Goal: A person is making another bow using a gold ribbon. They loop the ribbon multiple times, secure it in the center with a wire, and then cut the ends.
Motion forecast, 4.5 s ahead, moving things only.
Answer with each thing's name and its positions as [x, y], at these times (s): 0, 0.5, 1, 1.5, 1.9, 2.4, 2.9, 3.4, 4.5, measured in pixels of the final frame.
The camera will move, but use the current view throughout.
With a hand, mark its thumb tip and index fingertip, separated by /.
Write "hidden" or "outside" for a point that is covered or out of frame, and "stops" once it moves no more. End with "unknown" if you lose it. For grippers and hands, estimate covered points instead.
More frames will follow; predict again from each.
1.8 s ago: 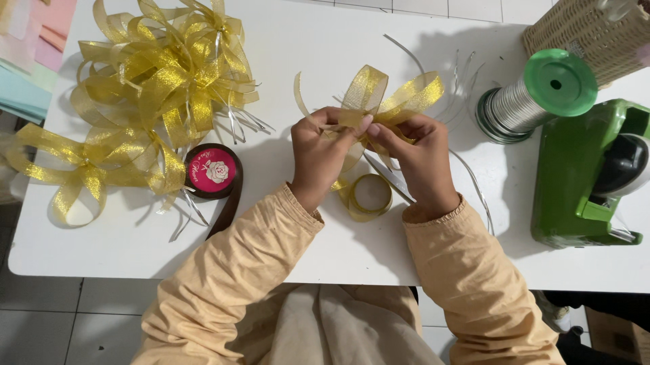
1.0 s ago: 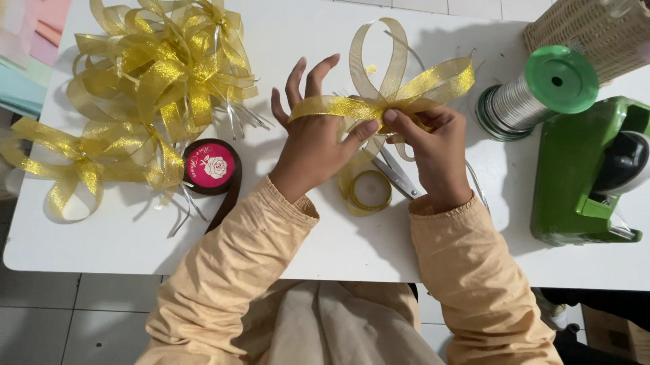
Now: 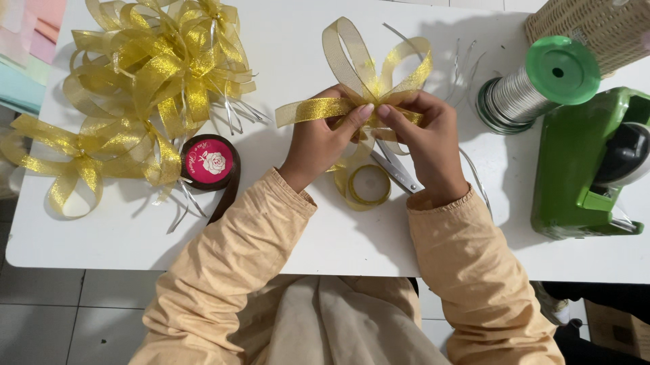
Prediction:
gold ribbon bow: [374, 97] [372, 94] [372, 94] [293, 49] [309, 55] [363, 97] [362, 102] [358, 101] [345, 92]
silver wire twist tie: hidden hidden hidden hidden hidden [400, 107] hidden hidden [385, 106]
left hand: [371, 108]/[368, 108] [374, 102]/[371, 104] [369, 105]/[370, 106] [280, 48]/[285, 48] [306, 57]/[313, 57] [357, 109]/[356, 114] [366, 114]/[368, 117] [358, 116]/[360, 123] [350, 97]/[352, 101]
right hand: [375, 105]/[383, 101] [374, 104]/[388, 103] [378, 104]/[393, 98] [376, 133]/[380, 127] [438, 91]/[436, 89] [400, 102]/[395, 102] [381, 109]/[365, 114] [363, 117]/[361, 120] [428, 95]/[425, 109]

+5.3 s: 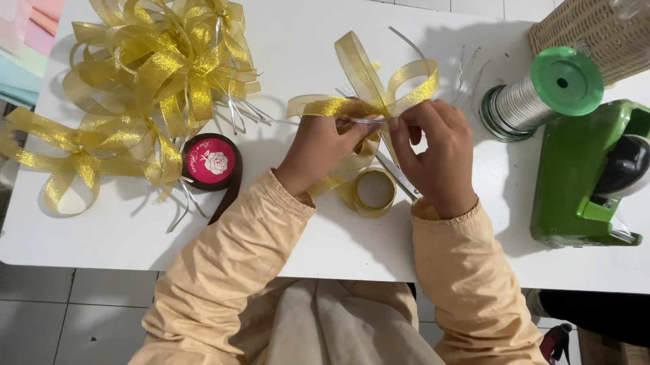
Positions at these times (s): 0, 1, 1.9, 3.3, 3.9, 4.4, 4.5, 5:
gold ribbon bow: [376, 103] [378, 107] [381, 110] [327, 207] [352, 162] [304, 122] [298, 115] [340, 131]
silver wire twist tie: [362, 121] [405, 124] [308, 72] [372, 208] [425, 163] [405, 149] [408, 142] [384, 87]
left hand: [380, 106]/[368, 128] [378, 114]/[381, 115] [372, 122]/[374, 117] [336, 209]/[334, 212] [369, 179]/[368, 180] [345, 139]/[337, 142] [333, 130]/[331, 136] [343, 132]/[353, 129]
right hand: [394, 114]/[402, 130] [387, 124]/[400, 114] [397, 131]/[413, 132] [380, 195]/[386, 191] [447, 155]/[452, 152] [452, 144]/[452, 139] [462, 138]/[464, 136] [465, 123]/[463, 79]

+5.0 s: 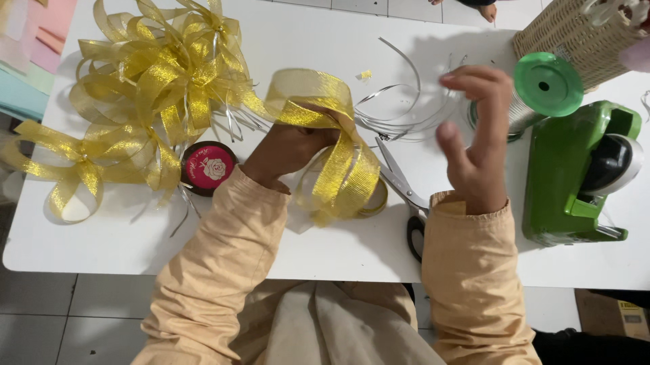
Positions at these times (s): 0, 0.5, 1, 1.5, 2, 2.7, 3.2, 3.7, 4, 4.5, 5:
gold ribbon bow: [333, 137] [341, 156] [345, 164] [337, 164] [349, 150] [353, 151] [368, 131] [393, 116] [400, 115] [401, 119] [379, 123]
silver wire twist tie: [374, 94] [378, 164] [379, 162] [393, 156] [380, 131] [393, 138] [398, 157] [401, 173] [406, 182] hidden hidden
left hand: [336, 137]/[346, 134] [374, 157]/[377, 155] [370, 168]/[374, 171] [373, 161]/[373, 167] [363, 148]/[374, 142] [368, 141]/[367, 138] [377, 129]/[392, 107] [325, 104]/[306, 111] [343, 112]/[311, 86] [375, 141]/[379, 134] [360, 137]/[366, 124]
right hand: [445, 124]/[443, 84] [371, 194]/[367, 135] [375, 168]/[377, 147] [369, 167]/[375, 144] [376, 135]/[361, 126] [375, 136]/[374, 132] [373, 136]/[380, 126] [399, 117]/[388, 119] [405, 120]/[411, 130] [400, 114]/[392, 121] [377, 117]/[381, 126]

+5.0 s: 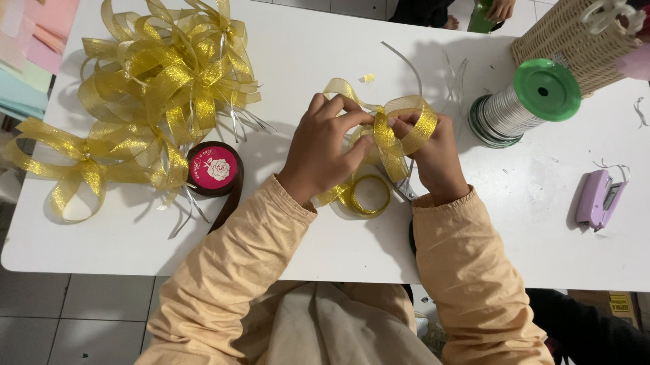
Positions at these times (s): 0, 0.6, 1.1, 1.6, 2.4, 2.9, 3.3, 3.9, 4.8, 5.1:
gold ribbon bow: [384, 124] [380, 128] [377, 126] [375, 124] [374, 131] [383, 132] [385, 135] [384, 139] [347, 127] [360, 126]
silver wire twist tie: hidden hidden hidden hidden hidden hidden hidden [403, 164] [395, 111] [379, 134]
left hand: [366, 138]/[371, 124] [389, 183]/[378, 116] [379, 138]/[353, 116] [392, 160]/[370, 115] [371, 132]/[374, 131] [379, 151]/[382, 124] [378, 145]/[388, 132] [382, 147]/[381, 142] [354, 127]/[353, 121] [364, 129]/[365, 119]
right hand: [381, 118]/[385, 127] [379, 124]/[381, 124] [379, 131]/[378, 125] [373, 127]/[373, 122] [372, 137]/[372, 133] [371, 138]/[384, 145] [389, 147]/[399, 138] [385, 142]/[394, 133] [428, 99]/[421, 100] [384, 129]/[382, 134]

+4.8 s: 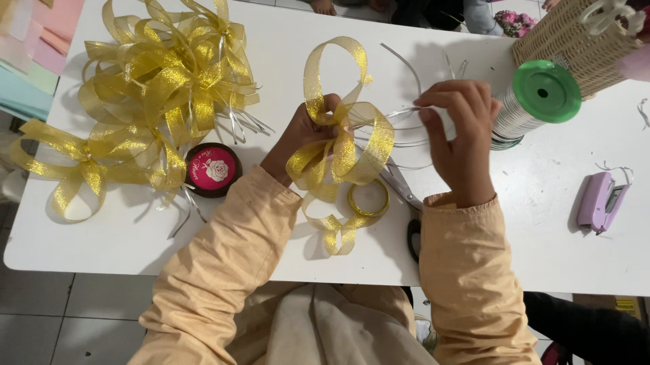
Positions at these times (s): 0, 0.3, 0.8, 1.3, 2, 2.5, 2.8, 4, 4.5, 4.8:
gold ribbon bow: [343, 130] [357, 129] [365, 126] [358, 125] [366, 143] [365, 173] [361, 141] [366, 129] [374, 140] [363, 130]
silver wire twist tie: [391, 115] [375, 137] [380, 138] hidden hidden hidden [378, 159] hidden hidden hidden
left hand: [350, 130]/[349, 124] [360, 132]/[362, 122] [363, 133]/[366, 128] [363, 139]/[366, 120] [364, 149]/[369, 140] [367, 181]/[375, 174] [361, 153]/[368, 135] [365, 141]/[369, 126] [377, 159]/[379, 145] [367, 144]/[369, 131]
right hand: [423, 102]/[417, 104] [379, 132]/[377, 137] [387, 130]/[393, 129] [379, 128]/[384, 138] [379, 152]/[377, 152] [390, 173]/[382, 178] [375, 142]/[375, 142] [388, 146]/[379, 148] [383, 158]/[379, 162] [371, 136]/[370, 136]

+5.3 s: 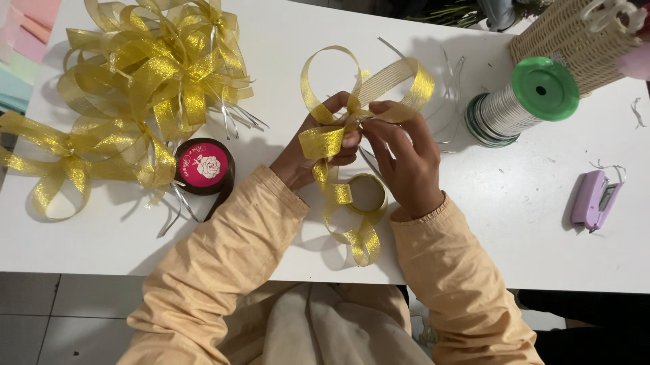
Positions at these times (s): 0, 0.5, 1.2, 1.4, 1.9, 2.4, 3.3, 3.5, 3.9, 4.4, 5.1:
gold ribbon bow: [355, 112] [358, 112] [368, 163] [362, 126] [358, 116] [359, 117] [406, 114] [396, 157] [381, 157] [373, 172] [353, 122]
silver wire twist tie: [360, 122] [364, 119] hidden hidden hidden hidden hidden hidden hidden hidden [324, 112]
left hand: [354, 124]/[359, 109] [355, 124]/[362, 105] [365, 173]/[370, 162] [359, 143]/[368, 127] [351, 133]/[359, 111] [359, 128]/[361, 115] [332, 88]/[321, 74] [329, 96]/[331, 66] [365, 148]/[372, 149] [354, 161]/[367, 165] [339, 120]/[343, 117]
right hand: [366, 127]/[364, 122] [370, 121]/[364, 123] [379, 173]/[390, 180] [378, 137]/[380, 123] [368, 133]/[370, 124] [377, 131]/[370, 128] [414, 117]/[409, 122] [408, 161]/[397, 139] [380, 143]/[375, 149] [368, 148]/[370, 152] [362, 130]/[368, 140]

